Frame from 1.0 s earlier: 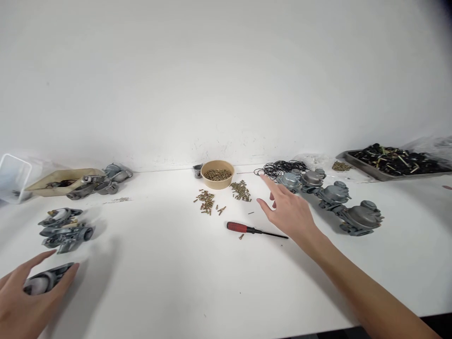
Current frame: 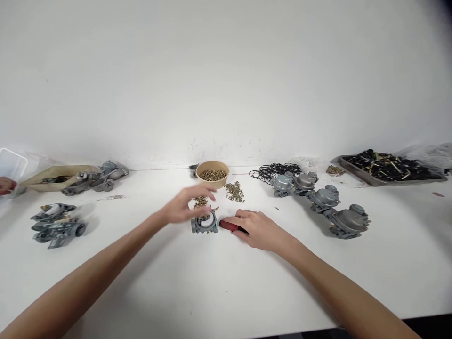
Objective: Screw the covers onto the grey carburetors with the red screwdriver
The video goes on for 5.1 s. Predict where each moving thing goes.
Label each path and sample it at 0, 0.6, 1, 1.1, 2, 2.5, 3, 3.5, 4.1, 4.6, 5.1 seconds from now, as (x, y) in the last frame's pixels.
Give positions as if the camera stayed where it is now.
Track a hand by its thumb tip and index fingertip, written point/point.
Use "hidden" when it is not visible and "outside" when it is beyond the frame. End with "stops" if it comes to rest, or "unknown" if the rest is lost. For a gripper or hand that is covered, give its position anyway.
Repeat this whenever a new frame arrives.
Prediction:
grey carburetor body: (205, 222) (205, 222) (208, 218) (208, 217) (210, 228) (212, 230) (207, 233) stops
grey carburetor cover: (193, 170) (188, 168) (223, 210) (221, 212) (208, 217) stops
red screwdriver: (237, 227) (235, 225) (216, 224) stops
left hand: (209, 206)/(213, 199) (190, 175)/(188, 170) (220, 230)/(220, 224) (218, 231)/(219, 227) (199, 226)/(204, 209) (194, 221)/(204, 213) (185, 208)/(192, 203) (179, 205)/(184, 209) (192, 218)/(194, 217) (194, 218)/(194, 219) (193, 220)/(197, 221)
right hand: (235, 228)/(225, 223) (232, 227)/(225, 216) (228, 221)/(214, 221) (225, 220)/(211, 220) (200, 231)/(204, 203) (209, 216)/(209, 206) (208, 215)/(206, 207) (217, 207)/(213, 202) (236, 227)/(241, 238) (239, 227)/(238, 235) (227, 216)/(219, 218)

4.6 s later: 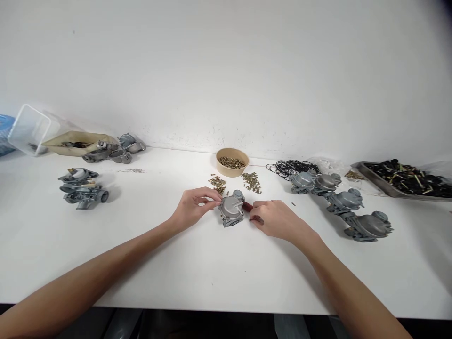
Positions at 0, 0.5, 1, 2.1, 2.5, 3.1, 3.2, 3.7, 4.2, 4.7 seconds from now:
red screwdriver: (249, 208) (249, 208) (249, 208) (249, 208) (255, 198) (252, 138) (253, 140) (260, 149) (262, 154) (258, 157)
left hand: (220, 202)/(220, 203) (220, 203)/(222, 205) (219, 204)/(223, 206) (233, 227)/(230, 191) (238, 223)/(242, 200) (235, 224)/(241, 204) stops
right hand: (258, 216)/(256, 224) (254, 205)/(245, 206) (246, 210)/(242, 211) (253, 194)/(252, 193) (249, 197)/(240, 188) (258, 159)/(257, 145) (257, 158)/(256, 145) (253, 162)/(251, 150) (257, 174)/(246, 163) (255, 181)/(240, 163)

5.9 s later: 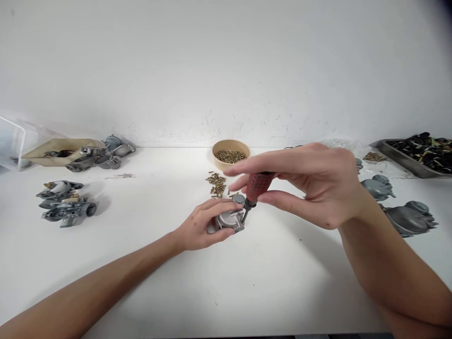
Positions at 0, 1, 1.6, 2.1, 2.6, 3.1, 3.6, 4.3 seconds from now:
red screwdriver: (257, 188) (258, 191) (258, 190) (253, 187) (259, 189) (261, 200) (258, 191) (261, 187)
right hand: (257, 190)/(231, 173) (258, 194)/(240, 180) (258, 186)/(240, 177) (255, 184)/(226, 173) (253, 198)/(231, 178) (260, 197)/(229, 186) (261, 190)/(233, 180) (261, 187)/(239, 181)

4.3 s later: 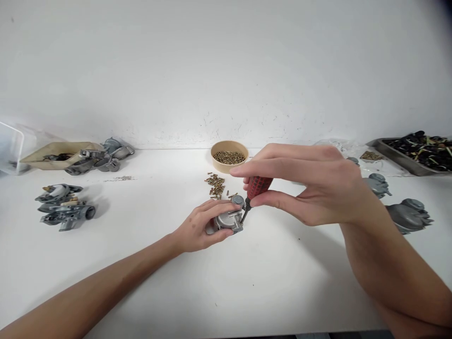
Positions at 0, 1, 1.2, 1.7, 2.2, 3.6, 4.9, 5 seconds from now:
red screwdriver: (256, 188) (253, 187) (238, 199) (241, 190) (240, 182) (236, 187) stops
left hand: (231, 231)/(240, 209) (221, 227)/(231, 214) (223, 229)/(231, 218) (223, 231)/(234, 214) (222, 230)/(234, 216) stops
right hand: (256, 188)/(234, 182) (243, 194)/(234, 178) (228, 201)/(215, 192) (237, 189)/(219, 179) (230, 184)/(216, 163) (226, 204)/(216, 172) (238, 192)/(213, 170) (238, 196)/(208, 174)

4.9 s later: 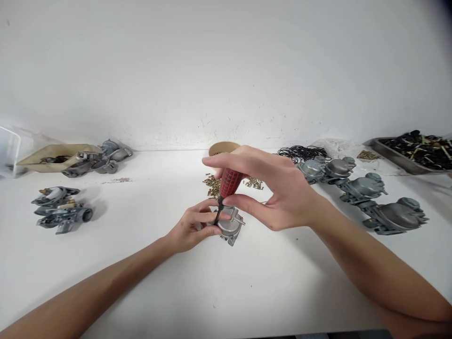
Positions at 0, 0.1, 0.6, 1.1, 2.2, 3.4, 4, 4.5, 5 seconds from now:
red screwdriver: (229, 185) (229, 187) (232, 190) (234, 187) (222, 192) (220, 193) (220, 193) (219, 193) (223, 193)
right hand: (233, 193)/(207, 171) (233, 197)/(202, 175) (232, 194)/(209, 178) (236, 193)/(208, 174) (217, 201)/(197, 179) (216, 204)/(197, 174) (219, 199)/(199, 182) (219, 199)/(196, 181) (214, 204)/(199, 181)

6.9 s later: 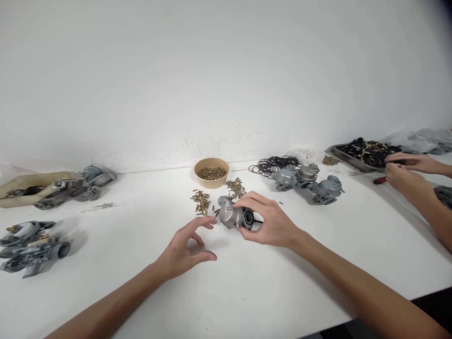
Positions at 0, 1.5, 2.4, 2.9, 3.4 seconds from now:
grey carburetor body: (240, 218) (261, 201) (300, 197) (303, 198) (305, 199)
grey carburetor cover: (229, 212) (264, 194) (301, 186) (304, 188) (305, 189)
left hand: (216, 256)/(216, 219) (207, 259)/(228, 260) (208, 253)/(223, 257) (207, 251)/(220, 253) (44, 222)/(36, 217)
right hand: (240, 227)/(232, 209) (262, 211)/(260, 179) (291, 194)/(308, 179) (292, 190)/(314, 178) (301, 181)/(314, 160)

